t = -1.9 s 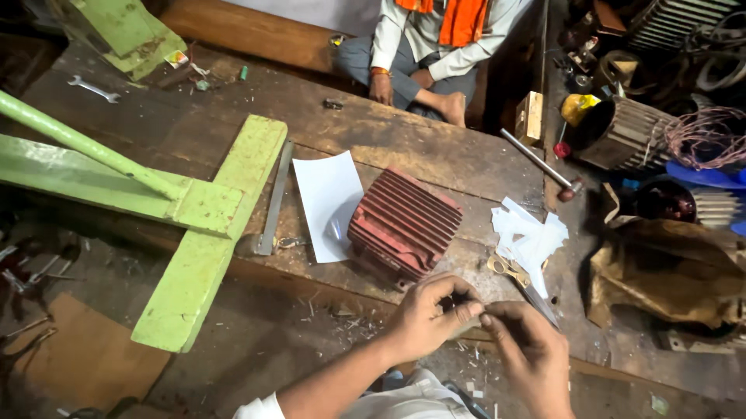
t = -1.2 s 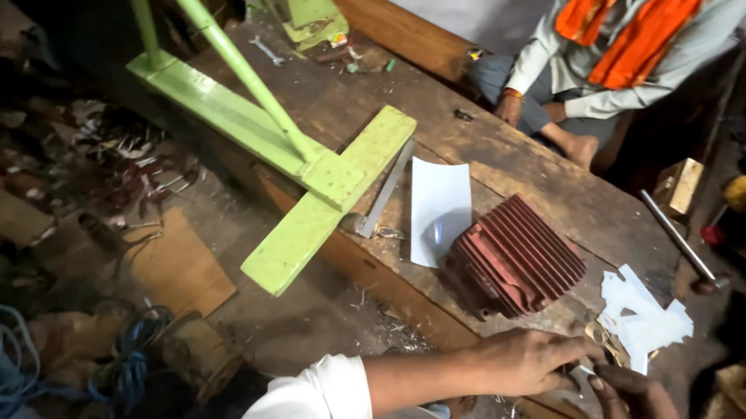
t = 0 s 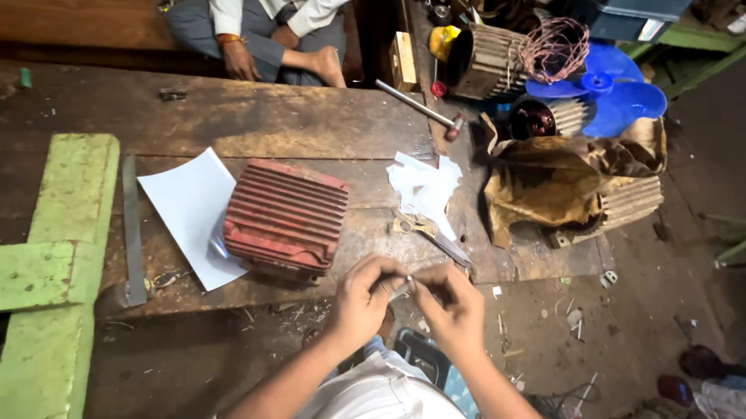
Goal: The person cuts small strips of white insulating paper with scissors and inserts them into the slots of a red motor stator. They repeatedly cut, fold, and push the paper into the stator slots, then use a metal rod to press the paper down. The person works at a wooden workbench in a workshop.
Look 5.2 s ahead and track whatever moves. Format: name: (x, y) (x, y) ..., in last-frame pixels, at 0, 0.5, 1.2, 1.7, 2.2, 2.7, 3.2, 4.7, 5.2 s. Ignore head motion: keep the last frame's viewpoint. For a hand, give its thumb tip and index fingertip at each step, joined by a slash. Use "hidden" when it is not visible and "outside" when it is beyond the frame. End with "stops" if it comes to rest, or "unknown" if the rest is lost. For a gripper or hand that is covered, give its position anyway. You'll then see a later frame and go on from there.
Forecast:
brass-handled scissors: (429, 235) (429, 235) (429, 235) (420, 250) (415, 250) (419, 240) (433, 259) (415, 247) (418, 244)
white insulating paper strip: (402, 289) (409, 305) (412, 234) (370, 242) (369, 244) (370, 243) (414, 263) (372, 242) (371, 240)
left hand: (399, 280)/(399, 274) (415, 282)/(416, 277) (405, 238)/(404, 233) (388, 282)/(394, 258) (390, 278)/(395, 252) (395, 270)/(398, 258) (413, 305)/(424, 300) (394, 275)/(400, 251) (401, 266)/(405, 255)
right hand: (411, 290)/(416, 284) (425, 285)/(426, 279) (417, 240)/(421, 227) (408, 247)/(413, 235) (403, 246)/(405, 238) (407, 237)/(407, 222) (413, 246)/(412, 249) (400, 243)/(407, 241) (406, 241)/(408, 229)

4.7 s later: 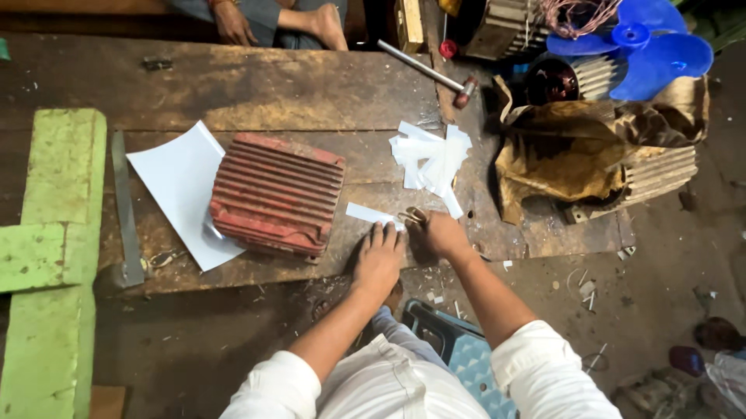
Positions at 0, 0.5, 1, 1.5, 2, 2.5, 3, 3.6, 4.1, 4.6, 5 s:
brass-handled scissors: (420, 222) (422, 219) (438, 214) stops
white insulating paper strip: (374, 216) (373, 215) (412, 201) (388, 208) (318, 226) (325, 235) (328, 228) (317, 224) (313, 227) hidden hidden
left hand: (397, 251)/(403, 226) (404, 242)/(409, 230) (404, 213)/(412, 198) (374, 201)/(365, 194) (308, 161)/(285, 137) (305, 162)/(285, 141) (306, 163)/(289, 144) (305, 164)/(285, 144) (205, 183)/(195, 183) (203, 185)/(198, 187) (207, 188)/(190, 188)
right hand: (404, 218)/(411, 215) (410, 216)/(412, 204) (414, 224)/(425, 195) (385, 218)/(392, 194) (315, 228)/(313, 222) (309, 223)/(309, 221) (329, 236)/(329, 231) (315, 232)/(313, 228) (310, 226)/(321, 219) (349, 225)/(356, 215) (426, 183)/(431, 163)

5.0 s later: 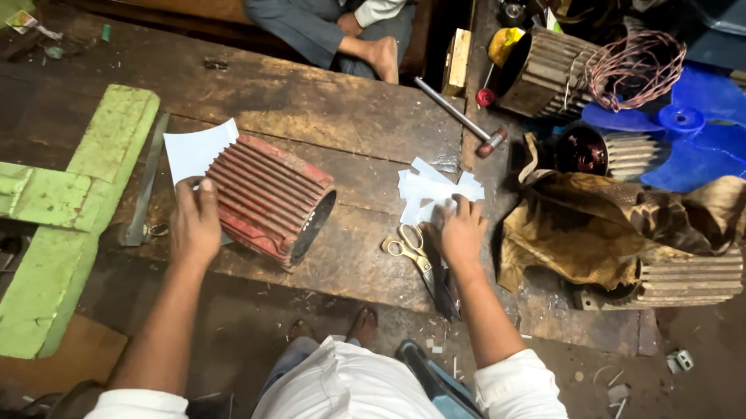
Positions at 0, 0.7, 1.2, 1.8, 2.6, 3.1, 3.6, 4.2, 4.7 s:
white insulating paper strip: (448, 205) (381, 258) (335, 274) (319, 298) (317, 324) (344, 305) (342, 306) (347, 308) (370, 306)
left hand: (208, 181)/(199, 178) (374, 273)/(367, 254) (325, 277)/(329, 262) (303, 297)/(304, 288) (314, 312)/(315, 300) (317, 312)/(326, 278) (334, 301)/(336, 292) (342, 299)/(347, 289) (366, 297)/(368, 288)
right hand: (430, 227)/(440, 208) (400, 268)/(405, 258) (353, 289)/(353, 277) (338, 306)/(343, 298) (345, 318)/(348, 311) (373, 304)/(383, 288) (356, 323)/(359, 307) (365, 305)/(368, 297) (380, 311)/(385, 309)

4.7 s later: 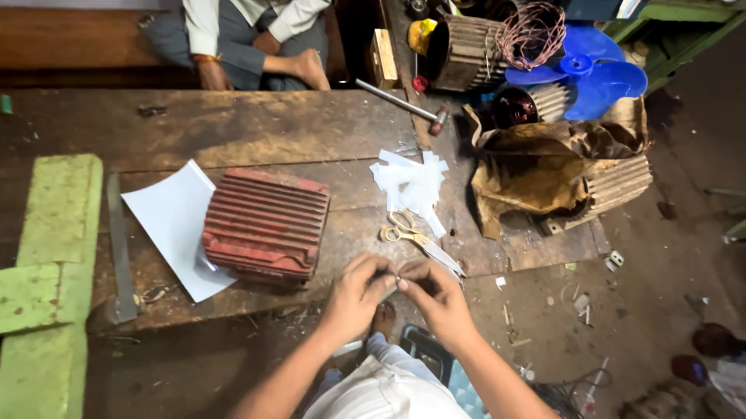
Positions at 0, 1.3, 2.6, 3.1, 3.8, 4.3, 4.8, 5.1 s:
brass-handled scissors: (420, 240) (417, 248) (436, 255) (416, 259) (419, 261) (415, 235) stops
white insulating paper strip: (394, 285) (359, 245) (401, 257) (357, 247) (356, 248) (361, 250) (367, 254) (344, 253)
left hand: (388, 279)/(387, 271) (381, 278)/(387, 253) (394, 236)/(390, 232) (381, 278)/(382, 259) (383, 279)/(386, 259) (380, 248)/(388, 236) (351, 247)/(349, 236) (287, 215)/(284, 207)
right hand: (402, 287)/(406, 284) (394, 247)/(393, 238) (407, 244)/(409, 241) (398, 255)/(406, 246) (400, 248)/(395, 239) (405, 236)/(411, 210) (363, 266)/(369, 239) (339, 259)/(340, 245)

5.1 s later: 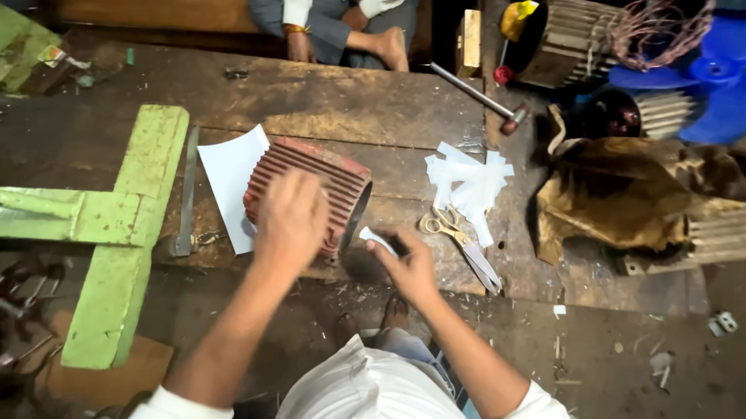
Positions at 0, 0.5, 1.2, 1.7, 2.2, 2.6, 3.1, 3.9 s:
red finned motor stator: (310, 198) (309, 201) (311, 201) (299, 205) (297, 205) (299, 203) (306, 202) (330, 172)
white insulating paper strip: (378, 241) (337, 240) (341, 241) (331, 243) (334, 246) (332, 242) hidden hidden
left hand: (323, 193)/(323, 185) (305, 168)/(293, 148) (299, 164)/(279, 143) (260, 177)/(256, 187) (259, 178)/(259, 187) (261, 175)/(255, 184) (251, 211)/(241, 194) (293, 166)/(274, 161)
right hand: (371, 247)/(376, 232) (335, 238)/(335, 232) (346, 248)/(346, 245) (336, 245)/(343, 246) (332, 245)/(339, 243) (328, 242)/(343, 237) (346, 272)/(350, 247) (368, 216)/(380, 203)

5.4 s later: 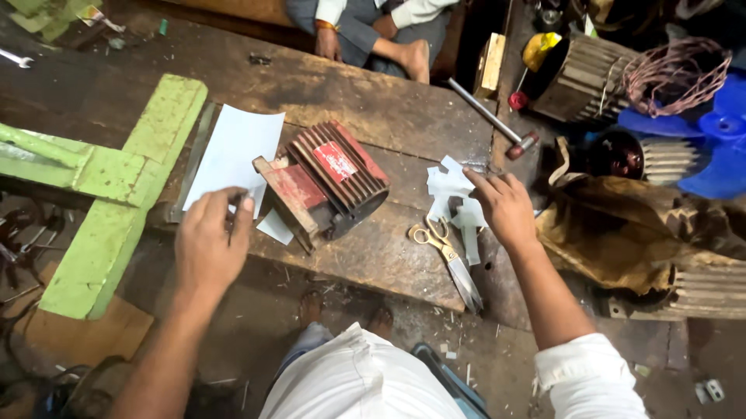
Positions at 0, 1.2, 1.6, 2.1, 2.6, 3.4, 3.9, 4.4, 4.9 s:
white insulating paper strip: (457, 170) (360, 279) (362, 284) (367, 322) (385, 311) (376, 284) (391, 275) (397, 278) (407, 250)
left hand: (249, 201)/(239, 192) (353, 279)/(356, 269) (362, 279)/(363, 272) (381, 304)/(382, 298) (383, 306)/(381, 300) (376, 292)/(376, 271) (381, 273)/(382, 266) (408, 252)/(404, 239) (402, 252)/(402, 241)
right hand: (479, 195)/(468, 172) (370, 293)/(369, 280) (375, 297)/(380, 284) (391, 307)/(397, 302) (392, 313)/(397, 307) (398, 280)/(403, 273) (402, 293)/(403, 278) (432, 259)/(432, 249) (415, 259)/(419, 255)

